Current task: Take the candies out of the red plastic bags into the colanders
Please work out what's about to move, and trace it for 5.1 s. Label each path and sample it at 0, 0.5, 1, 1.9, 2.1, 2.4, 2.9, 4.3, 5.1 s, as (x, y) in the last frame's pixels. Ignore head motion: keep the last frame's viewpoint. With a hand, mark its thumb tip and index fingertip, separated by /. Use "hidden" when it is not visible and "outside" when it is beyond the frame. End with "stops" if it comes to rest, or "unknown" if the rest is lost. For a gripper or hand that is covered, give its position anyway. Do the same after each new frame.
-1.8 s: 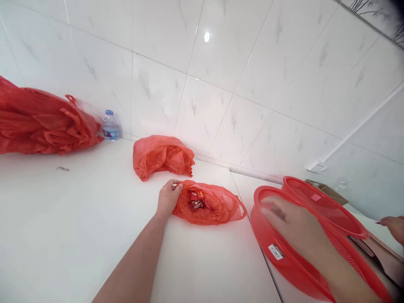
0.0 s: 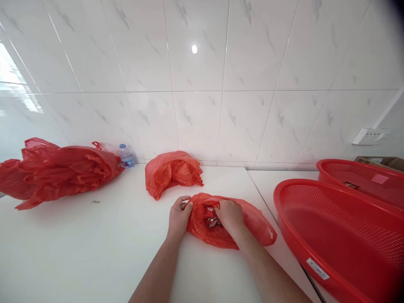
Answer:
dark red candy with white emblem: (213, 223) (213, 223) (213, 223) (224, 212) (238, 204) (240, 203) (238, 219) stops
red candy with round white label: hidden hidden (212, 209) (212, 209) (212, 209) (212, 209) hidden hidden (204, 212)
left hand: (194, 202)/(192, 200) (194, 202)/(191, 199) (195, 204)/(192, 201) (197, 202)/(192, 198) (197, 202)/(192, 198) (196, 203)/(193, 199) (197, 204)/(193, 199) (214, 215)/(218, 208) (210, 214)/(208, 202)
right hand: (219, 207)/(219, 210) (227, 207)/(222, 205) (234, 212)/(227, 204) (230, 215)/(225, 211) (243, 205)/(237, 200) (246, 205)/(239, 201) (211, 216)/(210, 208) (240, 209)/(238, 213) (233, 214)/(235, 224)

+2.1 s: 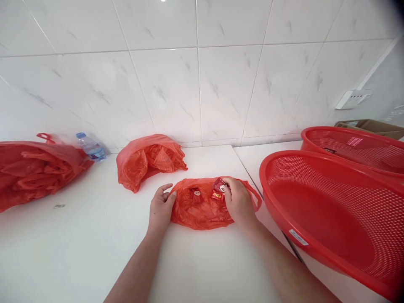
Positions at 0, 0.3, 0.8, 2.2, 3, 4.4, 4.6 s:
red plastic bag with candies: (208, 205) (208, 205) (208, 204) (210, 207) (209, 211) (204, 213) (204, 213)
dark red candy with white emblem: (221, 187) (223, 187) (220, 205) (220, 205) (218, 207) (213, 198) (209, 202)
red candy with round white label: (196, 194) (196, 194) hidden hidden (188, 198) (187, 197) (190, 197)
left hand: (177, 191)/(174, 187) (177, 192)/(174, 187) (177, 193)/(174, 188) (196, 203)/(200, 195) (192, 202)/(189, 190) (188, 201)/(191, 199) (189, 202)/(194, 202)
right hand: (227, 187)/(220, 183) (230, 187)/(223, 183) (195, 203)/(193, 194) (224, 191)/(223, 195) (218, 197)/(219, 207) (216, 196)/(213, 197) (212, 200)/(208, 196)

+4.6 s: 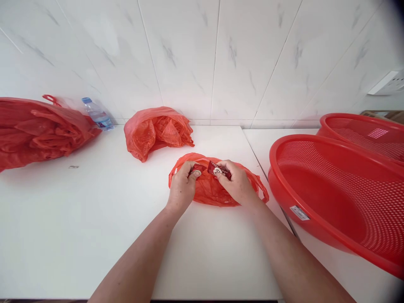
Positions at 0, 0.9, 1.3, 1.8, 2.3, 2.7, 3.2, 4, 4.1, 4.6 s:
dark red candy with white emblem: (218, 171) (211, 179) (204, 184) stops
red candy with yellow lettering: hidden (220, 176) (217, 179) (209, 178) (203, 176) (203, 176) (198, 169) stops
red and gold candy: hidden hidden hidden hidden (223, 171) (223, 170) (213, 172) (215, 170) (219, 165) (213, 173)
red candy with round white label: (196, 170) hidden hidden (195, 176) (193, 179) (194, 180) hidden hidden hidden (191, 174)
left hand: (196, 172)/(200, 172) (203, 179)/(210, 177) (202, 182)/(207, 184) (203, 176)/(201, 168) (205, 180)/(202, 183) (203, 180)/(201, 181) (203, 171)/(200, 174) (204, 173)/(200, 174) (206, 175)/(202, 175) (206, 174)/(198, 176)
right hand: (219, 172)/(215, 169) (222, 180)/(217, 178) (223, 184)/(218, 182) (214, 179)/(208, 175) (226, 171)/(220, 167) (224, 175)/(220, 166) (211, 181)/(208, 162) (216, 172)/(215, 170) (219, 168)/(221, 168) (218, 166)/(218, 171)

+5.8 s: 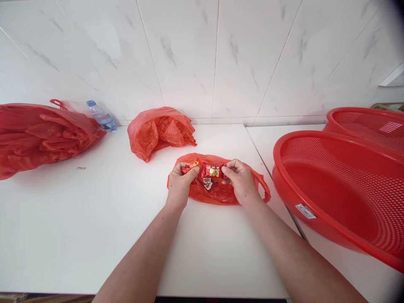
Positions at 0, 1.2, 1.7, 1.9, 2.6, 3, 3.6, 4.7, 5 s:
red candy with yellow lettering: (193, 166) (197, 170) (189, 164) (194, 167) (215, 171) (221, 166) (214, 171) hidden hidden
red and gold candy: (212, 171) (212, 177) (221, 164) (218, 166) (215, 168) stops
red candy with round white label: (184, 170) (189, 173) (182, 170) (186, 172) (201, 176) (191, 171) (195, 176) (208, 169) (206, 169)
left hand: (199, 168)/(193, 170) (203, 172)/(194, 175) (197, 168)/(189, 172) (201, 170)/(193, 173) (213, 178)/(208, 172) (202, 169)/(197, 169) (193, 163)/(197, 171) (206, 171)/(205, 167) (206, 170)/(205, 176)
right hand: (222, 167)/(226, 171) (220, 169)/(220, 175) (232, 162)/(230, 165) (228, 163)/(227, 164) (221, 167)/(220, 174) (227, 164)/(225, 168) (217, 168)/(214, 171) (213, 174)/(214, 182) (216, 170)/(214, 175)

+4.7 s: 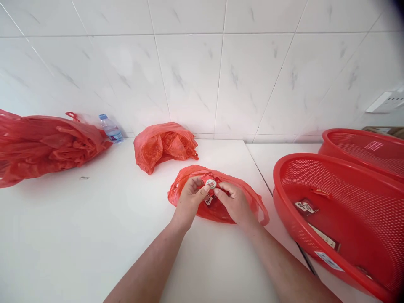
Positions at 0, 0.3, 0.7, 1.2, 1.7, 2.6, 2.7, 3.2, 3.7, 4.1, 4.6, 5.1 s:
red candy with yellow lettering: hidden hidden hidden hidden hidden hidden hidden hidden (223, 188) (227, 183) (219, 186) (212, 188)
red candy with round white label: (211, 183) (209, 184) (214, 192) (215, 192) (215, 192) (214, 191) (214, 192) (214, 192) (206, 186) stops
left hand: (209, 186)/(208, 182) (209, 185)/(208, 191) (211, 189)/(210, 181) (214, 191)/(213, 193) (214, 190)/(212, 194) (208, 186)/(210, 193) (208, 187)/(209, 193) (208, 186)/(208, 193) (200, 181)/(201, 186) (200, 181)/(201, 183) (210, 191)/(214, 183) (209, 192)/(212, 191)
right hand: (216, 189)/(216, 197) (218, 186)/(216, 191) (222, 184)/(219, 190) (221, 184)/(220, 191) (221, 185)/(221, 192) (220, 185)/(221, 193) (220, 185)/(221, 192) (220, 185)/(220, 192) (229, 186)/(220, 183) (229, 186)/(224, 177) (221, 189)/(217, 179) (214, 192)/(212, 185)

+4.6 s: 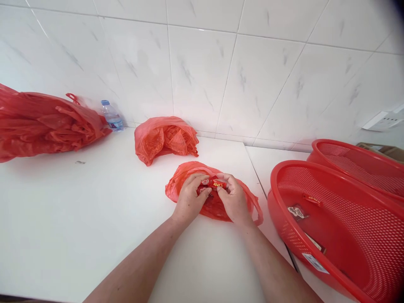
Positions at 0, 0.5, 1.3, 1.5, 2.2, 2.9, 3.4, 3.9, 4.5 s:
red candy with yellow lettering: (217, 183) (211, 185) (209, 191) (209, 191) (212, 188) stops
left hand: (208, 188)/(212, 180) (207, 189)/(210, 188) (206, 186)/(207, 193) (206, 187)/(208, 194) (211, 190)/(205, 196) (214, 189)/(206, 197) (212, 190)/(205, 197) (211, 190)/(203, 197) (206, 181)/(206, 185)
right hand: (219, 187)/(216, 177) (212, 189)/(210, 182) (214, 188)/(216, 196) (214, 188)/(216, 196) (216, 183)/(217, 193) (218, 182)/(224, 198) (217, 184)/(224, 198) (217, 185)/(225, 198) (214, 188)/(221, 198)

